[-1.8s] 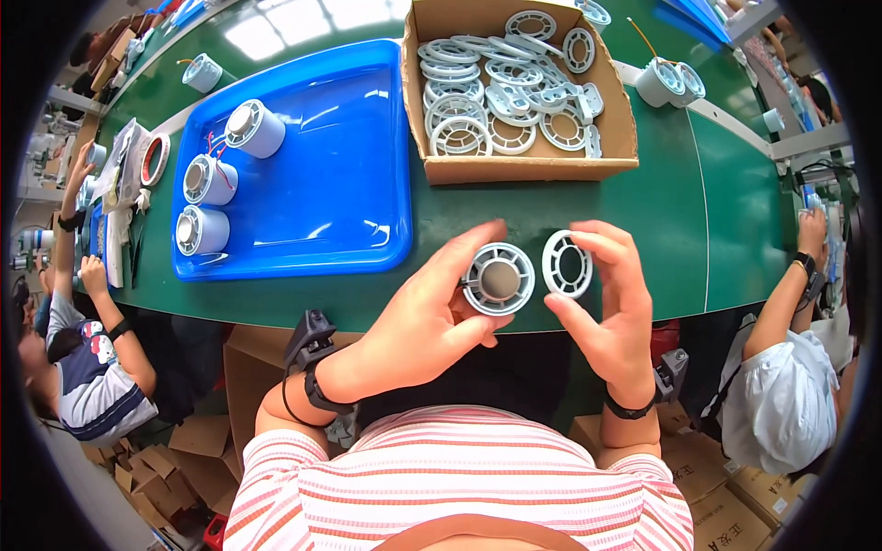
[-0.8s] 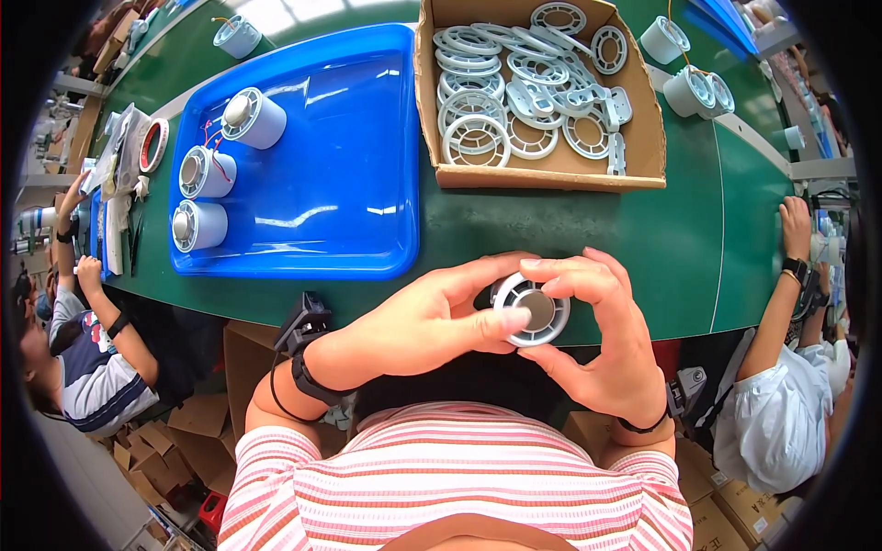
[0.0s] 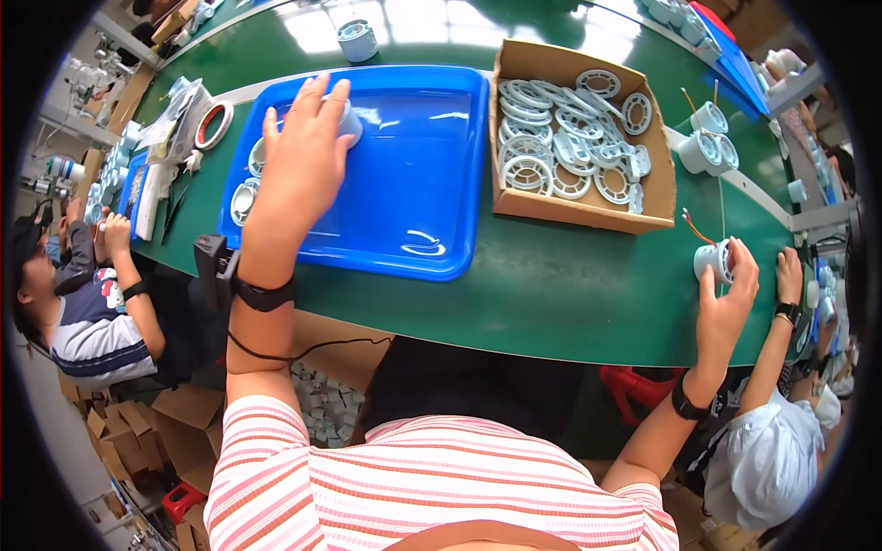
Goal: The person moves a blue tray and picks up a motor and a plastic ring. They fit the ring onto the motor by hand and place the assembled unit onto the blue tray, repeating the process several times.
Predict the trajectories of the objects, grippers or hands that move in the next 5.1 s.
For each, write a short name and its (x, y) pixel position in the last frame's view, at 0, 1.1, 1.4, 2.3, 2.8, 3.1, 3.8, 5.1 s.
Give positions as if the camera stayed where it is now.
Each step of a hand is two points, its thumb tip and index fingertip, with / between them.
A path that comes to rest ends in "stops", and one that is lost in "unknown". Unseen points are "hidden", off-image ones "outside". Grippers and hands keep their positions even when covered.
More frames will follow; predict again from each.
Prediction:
pale blue cylindrical motor: (712, 263) (750, 269) hidden hidden hidden hidden hidden hidden
pale blue cylindrical motor: (340, 124) (513, 318) (529, 322) (541, 341) (537, 344) (542, 342) (740, 256) hidden
pale spoked plastic ring: hidden (588, 308) (588, 313) (545, 348) (540, 349) (546, 344) (744, 257) hidden
pale blue cylindrical motor: (259, 157) (259, 157) (259, 157) (259, 157) (259, 157) (259, 157) (354, 179) (510, 320)
left hand: (347, 132)/(346, 89) (510, 348)/(521, 280) (529, 354)/(539, 288) (533, 370)/(560, 312) (531, 359)/(553, 310) (543, 344)/(557, 306) (378, 168)/(356, 132) (495, 348)/(545, 295)
right hand: (707, 270)/(725, 240) (603, 331)/(604, 304) (575, 339)/(603, 282) (548, 375)/(544, 309) (542, 374)/(546, 309) (539, 365)/(538, 316) (666, 179)/(663, 160) (576, 332)/(590, 276)

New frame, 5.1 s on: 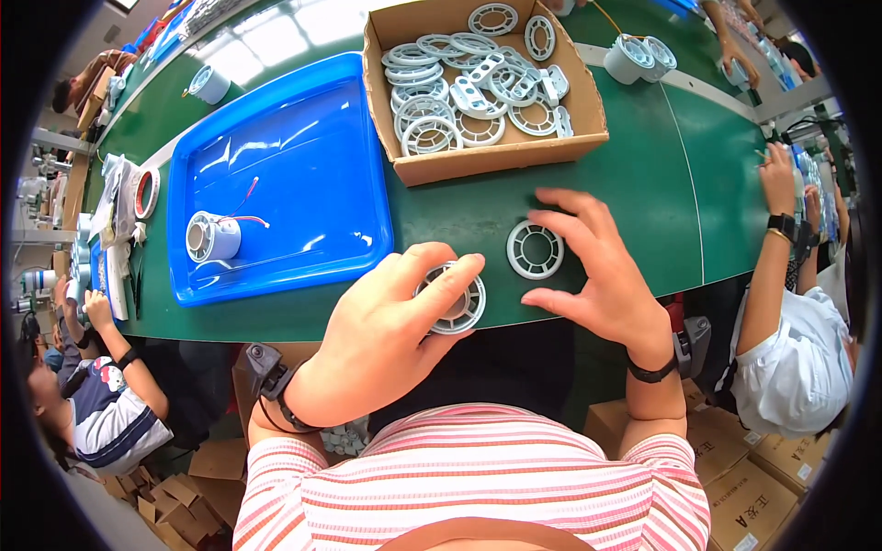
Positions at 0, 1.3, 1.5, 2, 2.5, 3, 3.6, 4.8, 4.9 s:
pale blue cylindrical motor: (449, 296) (499, 289) (495, 290) (530, 268) hidden hidden hidden hidden hidden
pale spoked plastic ring: (535, 249) (499, 288) (500, 289) (543, 266) hidden hidden hidden hidden hidden
pale blue cylindrical motor: (212, 237) (212, 237) (212, 237) (212, 237) (255, 217) (285, 210) (480, 272) (501, 287) (500, 288)
pale spoked plastic ring: (492, 19) (492, 19) (492, 19) (492, 19) (492, 19) (489, 32) (542, 241) (508, 289) (507, 291)
left hand: (450, 327)/(479, 259) (493, 323)/(512, 250) (490, 322)/(504, 250) (405, 258)/(384, 214) (262, 199)/(244, 190) (328, 218)/(282, 169) (479, 300)/(485, 224) (500, 311)/(505, 245) (501, 309)/(504, 246)
right hand: (538, 285)/(533, 223) (499, 333)/(482, 255) (496, 332)/(485, 255) (552, 276)/(542, 218) (628, 97)/(638, 71) (498, 55)/(505, 45) (551, 277)/(551, 235) (514, 322)/(490, 254) (514, 324)/(490, 255)

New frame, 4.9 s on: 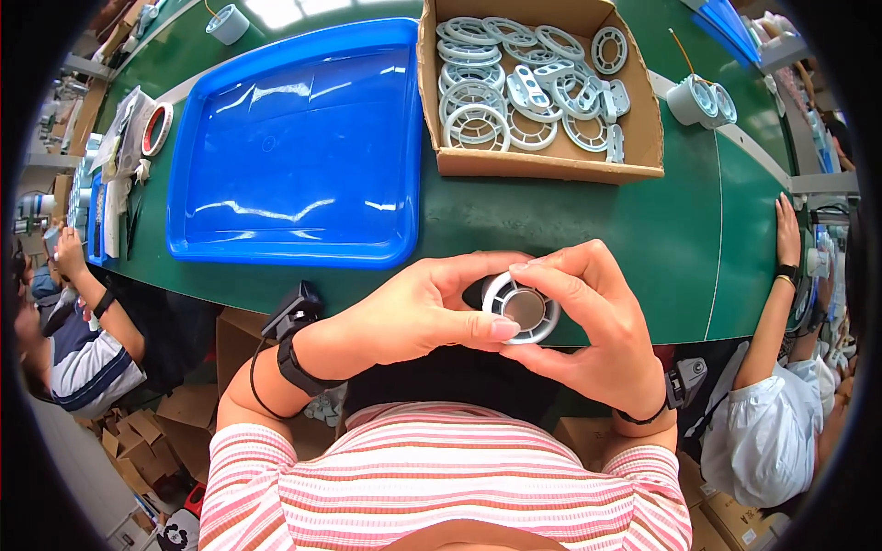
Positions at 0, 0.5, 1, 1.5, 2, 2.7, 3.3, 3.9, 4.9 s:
pale blue cylindrical motor: (517, 304) (594, 270) (723, 226) hidden hidden hidden hidden hidden hidden
pale spoked plastic ring: (522, 307) (609, 269) (734, 226) hidden hidden hidden hidden hidden hidden
blue plastic tray: (299, 147) (299, 147) (295, 134) (275, 108) (295, 90) (465, 87) (567, 111) (561, 50) outside
left hand: (514, 328)/(528, 258) (453, 296)/(452, 232) (190, 183)/(180, 178) (172, 176)/(173, 174) (156, 164)/(161, 158) (180, 110)/(202, 81) (203, 65)/(288, 44) (181, 89)/(236, 75) (219, 54)/(236, 41)
right hand: (521, 342)/(516, 270) (576, 290)/(586, 241) (720, 219)/(749, 189) (653, 84)/(664, 48) (545, 140)/(551, 76) (672, 255)/(600, 197) (721, 228)/(671, 212) (741, 131)/(691, 126) (716, 135)/(723, 103)

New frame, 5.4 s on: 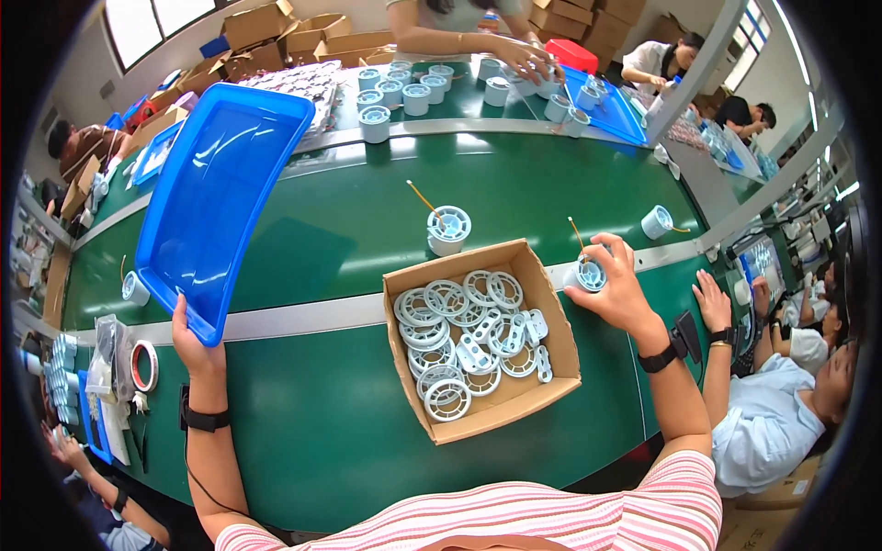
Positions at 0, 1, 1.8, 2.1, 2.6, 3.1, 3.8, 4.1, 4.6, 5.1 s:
blue plastic tray: (218, 200) (264, 353) (274, 373) stops
pair of pale blue wired housings: (588, 273) (548, 313) (334, 543) outside hidden hidden hidden hidden hidden hidden
pale blue wired housing: (448, 229) (448, 229) (448, 229) (448, 229) (448, 229) (448, 229) (608, 223) (625, 249) (441, 311) (359, 295)
pale blue wired housing: hidden hidden hidden hidden (614, 344) (597, 266) (602, 227) (625, 266) (502, 342) (473, 253)
pale blue wired housing: (135, 288) (135, 288) (135, 288) (135, 288) (135, 288) (135, 288) (202, 253) (212, 252) (333, 385) (337, 362)
left hand: (177, 294)/(186, 275) (274, 432)/(258, 399) outside/(297, 485) outside/(257, 526) (254, 513)/(255, 507) (133, 490)/(127, 489) (213, 255)/(200, 235) (225, 249)/(217, 241) (355, 349)/(356, 296) (333, 290)/(379, 284)
right hand: (570, 290)/(582, 253) (551, 336)/(556, 268) (362, 547)/(309, 543) outside (499, 416)/(493, 409) (580, 253)/(599, 221) (592, 228)/(601, 223) (615, 248)/(623, 250) (460, 347)/(474, 340) (363, 360)/(367, 297)

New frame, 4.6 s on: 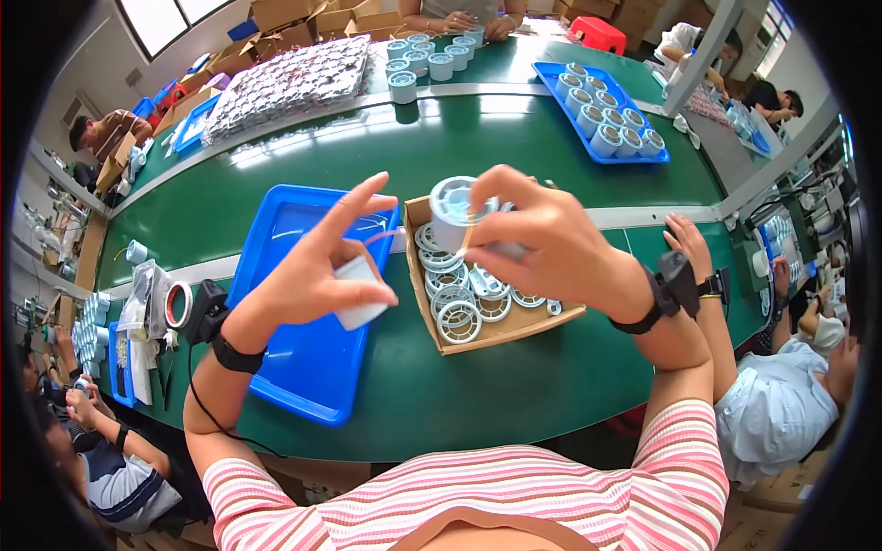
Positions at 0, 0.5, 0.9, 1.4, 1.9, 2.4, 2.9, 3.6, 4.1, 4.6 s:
blue plastic tray: (303, 303) (303, 303) (303, 303) (303, 303) (303, 303) (303, 303) (303, 303) (307, 311) (100, 410) (128, 397)
blue plastic tray: (602, 113) (602, 113) (602, 113) (608, 118) (616, 119) (615, 123) (621, 126) (599, 126) (299, 341) (304, 317)
pale blue wired housing: (458, 211) (389, 207) (396, 115) (442, 67) (463, 47) (464, 46) (465, 54) hidden hidden hidden
pale blue wired housing: (510, 234) (485, 163) (468, 120) (471, 84) (488, 64) (481, 61) (487, 64) hidden hidden hidden
pale blue wired housing: (358, 291) (360, 272) (365, 179) hidden hidden hidden (466, 72) hidden hidden hidden
pale blue cylindrical motor: hidden hidden hidden hidden hidden hidden hidden hidden (442, 184) (376, 227)
left hand: (381, 253)/(386, 210) (366, 206)/(407, 206) (387, 108)/(407, 114) (462, 102)/(476, 70) (479, 79)/(492, 57) (479, 78)/(489, 61) (358, 160)/(364, 124) (233, 336)/(226, 345) (95, 486)/(106, 495) (110, 489)/(120, 497)
right hand: (477, 258)/(489, 251) (388, 262)/(395, 203) (567, 94)/(569, 87) (646, 154)/(644, 161) (655, 156)/(655, 163) (650, 164)/(646, 159) (663, 163)/(660, 157) (681, 177)/(666, 170) (486, 283)/(457, 249) (398, 303)/(381, 268)

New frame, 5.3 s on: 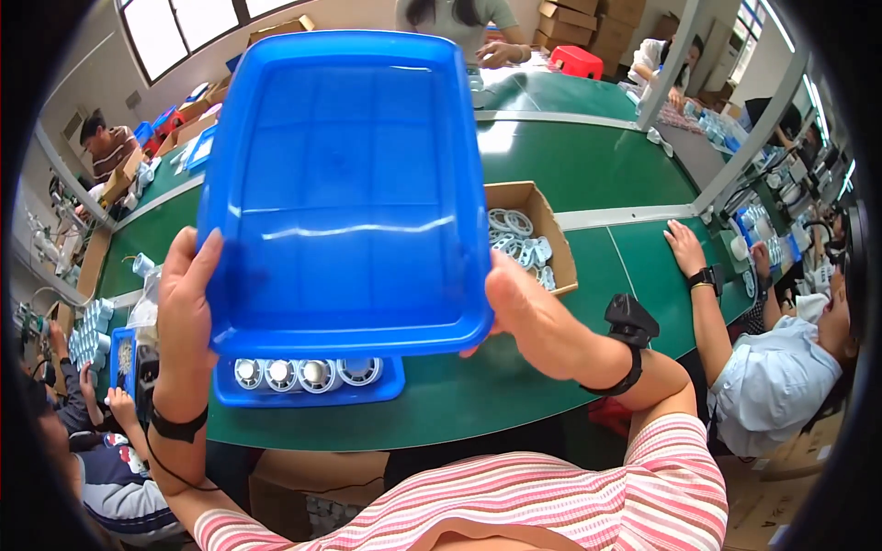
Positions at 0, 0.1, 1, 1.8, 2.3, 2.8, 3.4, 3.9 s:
blue plastic tray: (345, 193) (416, 155) (559, 99) (582, 102) stops
pale blue cylindrical motor: hidden hidden (341, 280) (344, 279) (402, 341) (456, 383) (457, 381) (465, 382)
pale spoked plastic ring: hidden hidden hidden hidden hidden (473, 219) (522, 361) (523, 369)
left hand: (213, 232)/(221, 231) (271, 174)/(283, 177) (344, 442)/(342, 436) (353, 294)/(339, 272) (393, 370)/(412, 317) (467, 403)/(471, 357) (466, 401)/(453, 356) (478, 405)/(470, 360)
right hand: (472, 280)/(448, 262) (525, 198)/(497, 194) (557, 103)/(551, 110) (532, 223)/(525, 197) (529, 218)/(525, 184) (483, 226)/(479, 216) (530, 370)/(529, 338) (523, 396)/(517, 354)

